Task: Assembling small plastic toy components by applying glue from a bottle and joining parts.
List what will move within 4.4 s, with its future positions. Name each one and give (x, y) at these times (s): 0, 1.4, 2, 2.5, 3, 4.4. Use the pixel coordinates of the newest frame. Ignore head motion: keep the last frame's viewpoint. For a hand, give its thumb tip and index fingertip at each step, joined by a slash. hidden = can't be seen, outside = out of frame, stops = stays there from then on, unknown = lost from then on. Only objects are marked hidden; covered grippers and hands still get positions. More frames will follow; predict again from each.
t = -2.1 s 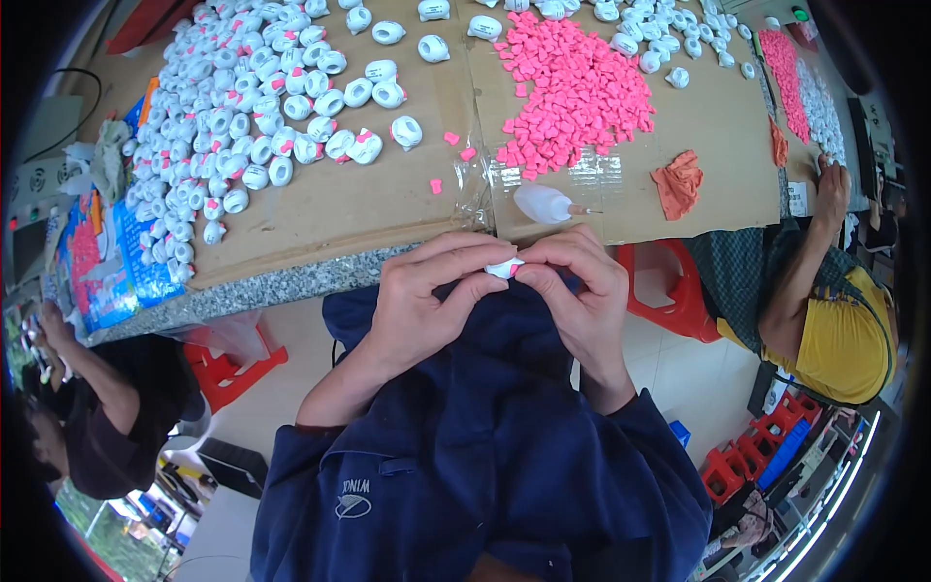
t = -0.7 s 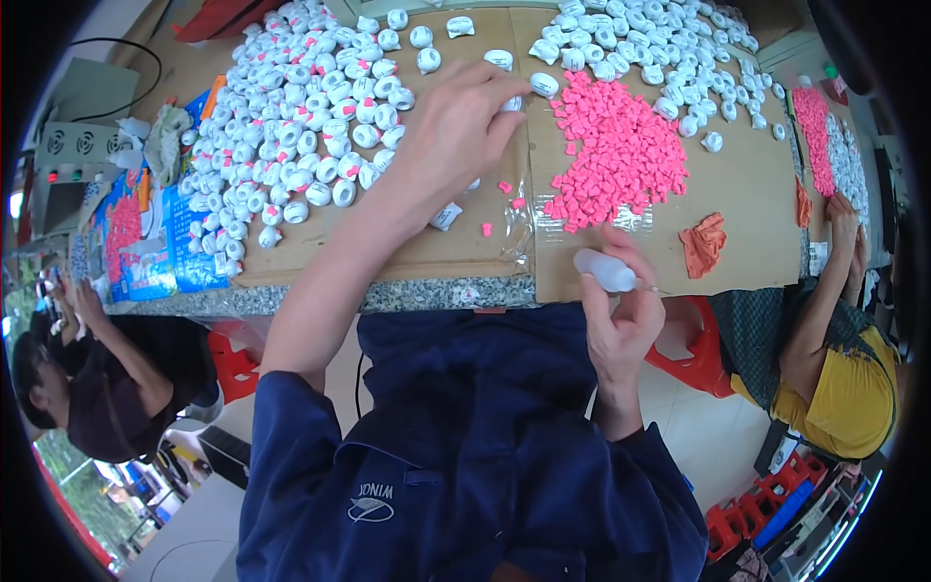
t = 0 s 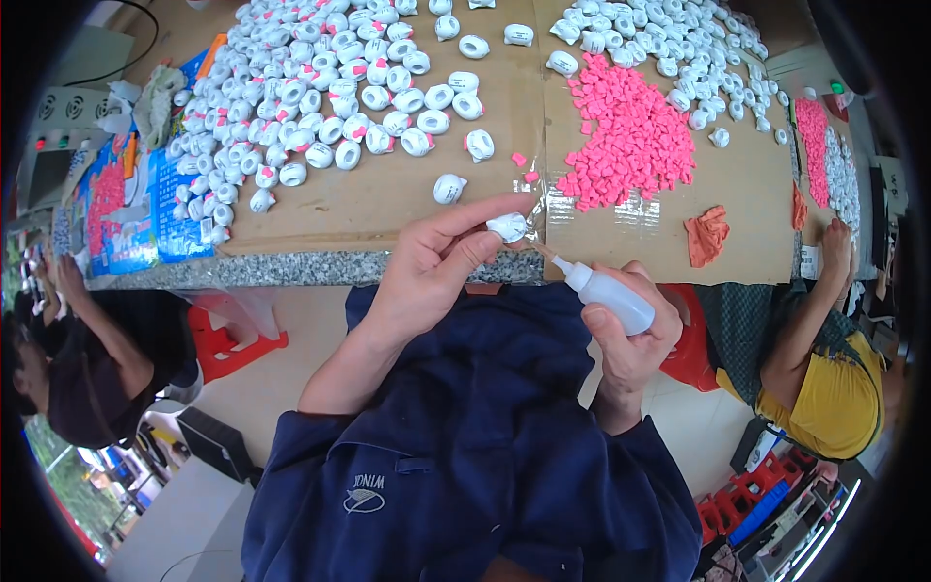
translucent glue bottle: (614, 300) (629, 264) (596, 235) stops
white plastic toy body: (506, 227) (509, 236) (525, 256) (543, 271) (546, 281) hidden
small pink plastic piece: hidden hidden hidden (607, 278) (559, 279) hidden
left hand: (500, 238)/(521, 196) (497, 243)/(516, 206) (511, 267)/(526, 230) (531, 284)/(542, 250) (544, 299)/(550, 264) (502, 176)/(510, 123)
right hand: (577, 310)/(600, 269) (602, 268)/(630, 232) (626, 215)/(634, 206) (611, 289)/(616, 276) (571, 295)/(574, 281) (583, 280)/(625, 248)

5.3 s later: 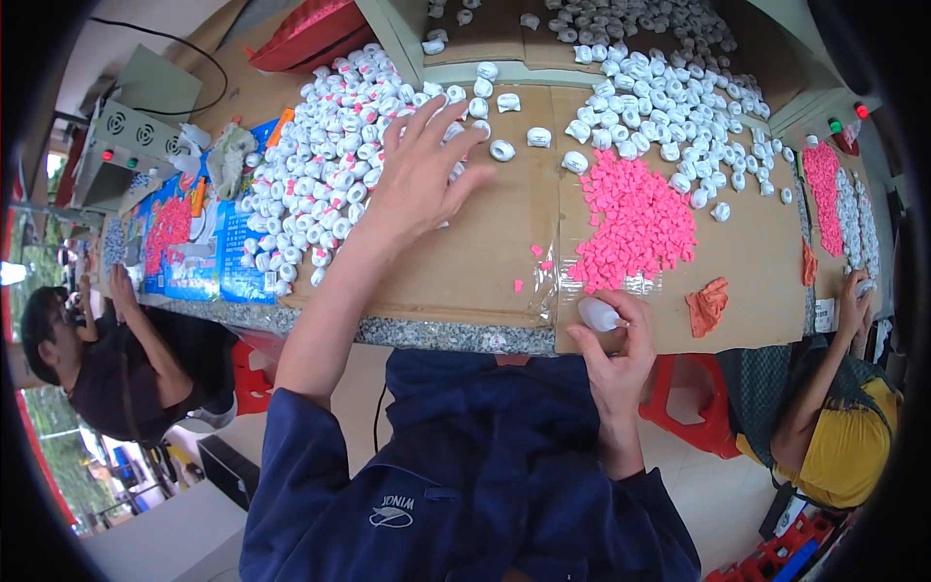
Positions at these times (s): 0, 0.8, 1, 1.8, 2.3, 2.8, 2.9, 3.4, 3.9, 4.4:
translucent glue bottle: (599, 313) (600, 313) (600, 315) (600, 355) (598, 360) (599, 356) (597, 358) (612, 323) (593, 311) (593, 311)
white plastic toy body: hidden hidden hidden (502, 303) (515, 308) (510, 302) (509, 302) (513, 315) (529, 329) (538, 338)
white plastic toy body: (575, 162) (593, 177) stops
white plastic toy body: (538, 137) (576, 188) (585, 211) stops
left hand: (482, 160)/(478, 130) (547, 169)/(560, 146) (556, 196)/(562, 172) (490, 311)/(501, 272) (505, 316)/(516, 291) (500, 311)/(512, 286) (499, 312)/(510, 285) (503, 327)/(510, 299) (517, 339)/(524, 311) (526, 346)/(535, 322)
right hand: (572, 328)/(605, 296) (582, 323)/(604, 297) (582, 324)/(605, 298) (589, 367)/(616, 326) (576, 371)/(596, 330) (583, 366)/(596, 327) (582, 367)/(596, 327) (600, 337)/(622, 304) (644, 296)/(638, 268) (627, 308)/(633, 293)

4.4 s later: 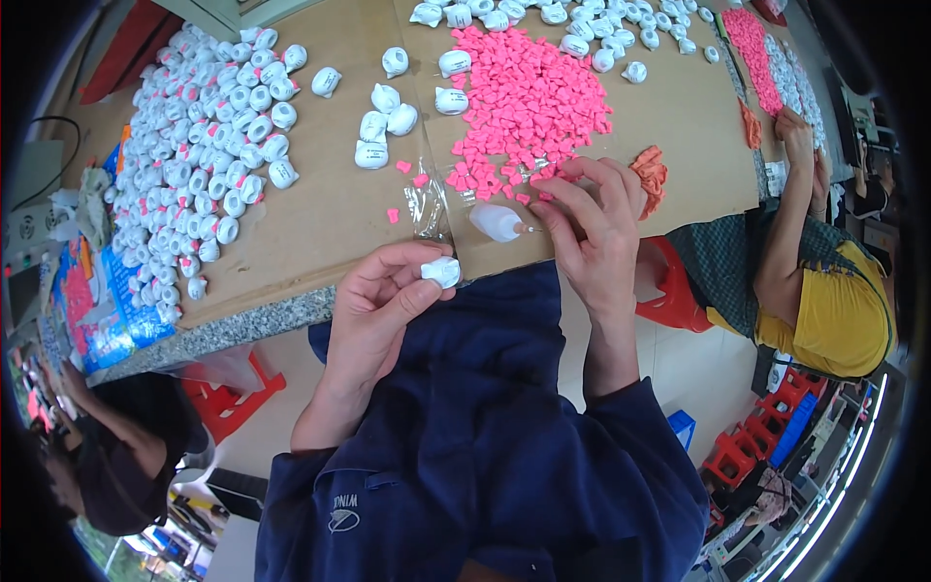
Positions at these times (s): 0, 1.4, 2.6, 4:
translucent glue bottle: (496, 223) (496, 223) (539, 267) (530, 275)
white plastic toy body: (441, 271) (475, 293) hidden hidden
white plastic toy body: (371, 153) (371, 153) (412, 222) (419, 237)
small pink plastic piece: (544, 195) (487, 290) hidden hidden
left hand: (428, 285)/(431, 253) (471, 308)/(471, 288) (393, 239)/(391, 200) (419, 253)/(418, 215)
right hand: (544, 205)/(546, 185) (491, 295)/(496, 282) (520, 286)/(539, 234) (514, 289)/(523, 245)

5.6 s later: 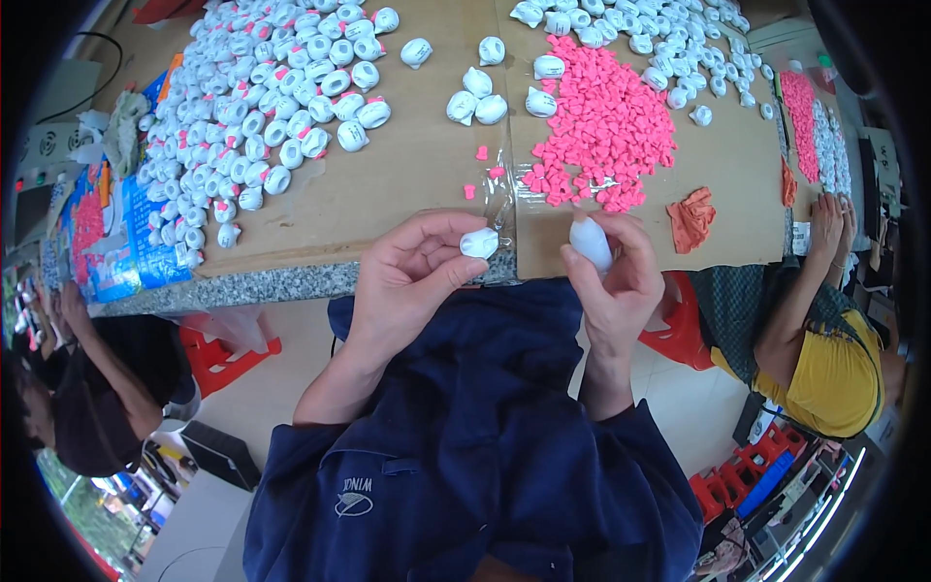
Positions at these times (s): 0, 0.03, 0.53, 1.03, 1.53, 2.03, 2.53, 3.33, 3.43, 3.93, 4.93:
translucent glue bottle: (589, 244) (587, 240) (575, 227) (575, 227) (575, 227) (575, 227) (575, 227) (575, 227) (575, 227) (575, 227) (578, 295)
orange rag: (691, 218) (691, 218) (698, 219) (563, 303) (676, 208) stops
white plastic toy body: (479, 243) (482, 244) (501, 265) (527, 304) (526, 290) (529, 285) (531, 289) (533, 303) (530, 304) (423, 136) (416, 124)
white plastic toy body: (461, 106) (461, 106) (461, 106) (461, 106) (461, 106) (461, 106) (461, 106) (461, 106) (461, 106) (461, 106) (473, 227)
small pink plastic piece: hidden hidden hidden hidden hidden (607, 211) (541, 285) (542, 303) (539, 306) (433, 136) hidden
left hand: (477, 262)/(478, 216) (479, 265)/(480, 219) (490, 283)/(494, 238) (525, 318)/(536, 280) (517, 309)/(526, 271) (519, 302)/(525, 265) (522, 306)/(531, 268) (525, 314)/(536, 291) (521, 315)/(532, 292) (428, 157)/(425, 127) (465, 244)/(470, 203)
right hand: (571, 254)/(600, 217) (566, 250)/(597, 213) (693, 219)/(716, 206) (552, 299)/(563, 279) (682, 235)/(709, 224) (619, 225)/(626, 215) (553, 302)/(559, 288) (542, 301)/(552, 293) (540, 302)/(550, 294) (562, 270)/(601, 243) (551, 309)/(569, 270)

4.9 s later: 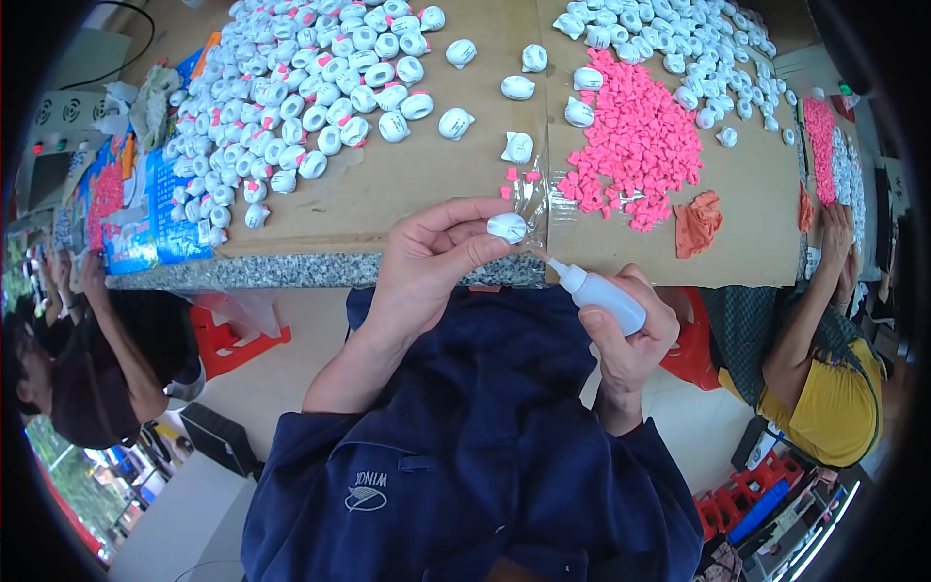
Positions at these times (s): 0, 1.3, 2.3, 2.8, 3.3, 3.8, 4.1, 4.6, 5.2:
translucent glue bottle: (605, 300) (599, 238) (601, 239) (601, 239) (601, 239) (615, 259) (628, 303) (601, 297) (632, 280)
white plastic toy body: (506, 227) (522, 263) (555, 300) (554, 302) (461, 162) (455, 151) (450, 145) stops
white plastic toy body: (516, 147) (516, 147) (516, 147) (516, 147) (516, 147) (525, 156) (500, 226) (501, 237) (501, 236)
small pink plastic piece: hidden hidden (565, 305) (564, 303) (469, 165) (464, 154) stops
left hand: (497, 244)/(503, 204) (512, 284)/(514, 243) (545, 308)/(557, 283) (542, 311)/(555, 293) (459, 183)/(462, 157) (519, 177)/(516, 146) (504, 247)/(503, 201) (505, 256)/(515, 218) (498, 260)/(508, 219)
right hand: (576, 313)/(594, 276) (596, 259)/(624, 229) (569, 308)/(579, 287) (563, 303)/(572, 293) (585, 285)/(608, 273) (586, 265)/(626, 235) (588, 314)/(619, 269) (567, 312)/(590, 271) (597, 294)/(626, 249)

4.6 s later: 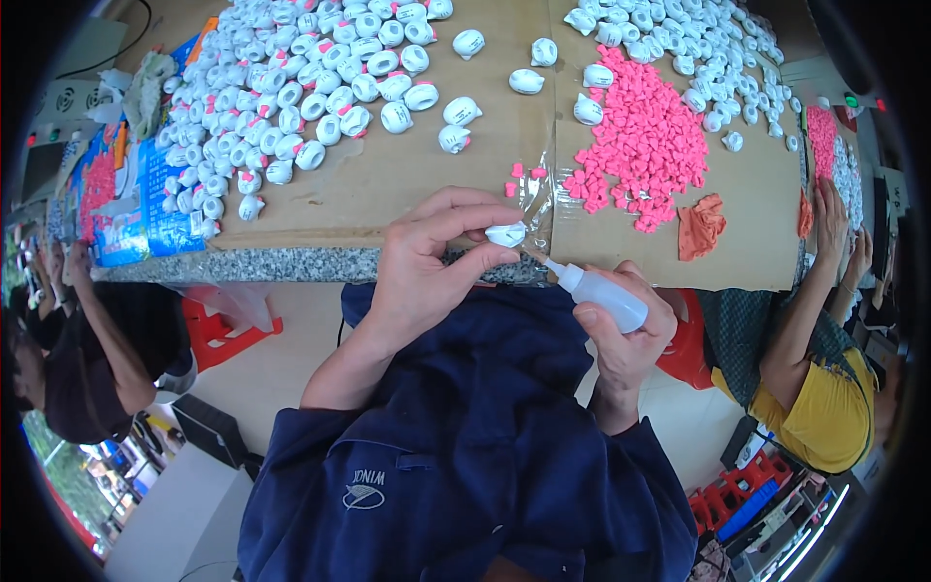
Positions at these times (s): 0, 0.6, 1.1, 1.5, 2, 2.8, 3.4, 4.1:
translucent glue bottle: (605, 298) (637, 282) (590, 239) stops
white plastic toy body: (505, 234) (504, 233) (513, 253) (530, 261) (538, 267) (558, 297) (556, 299) hidden
small pink plastic piece: hidden hidden hidden (640, 224) (633, 237) (567, 303) (565, 304) hidden
left hand: (507, 253)/(519, 215) (500, 257)/(511, 215) (502, 272)/(514, 232) (514, 277)/(527, 239) (522, 285)/(534, 248) (544, 314)/(554, 289) (544, 310)/(555, 291) (505, 111)/(519, 75)
right hand: (569, 311)/(593, 270) (600, 294)/(629, 249) (566, 269)/(605, 229) (645, 239)/(652, 229) (638, 250)/(641, 239) (570, 304)/(581, 287) (561, 300)/(575, 291) (574, 268)/(617, 230)

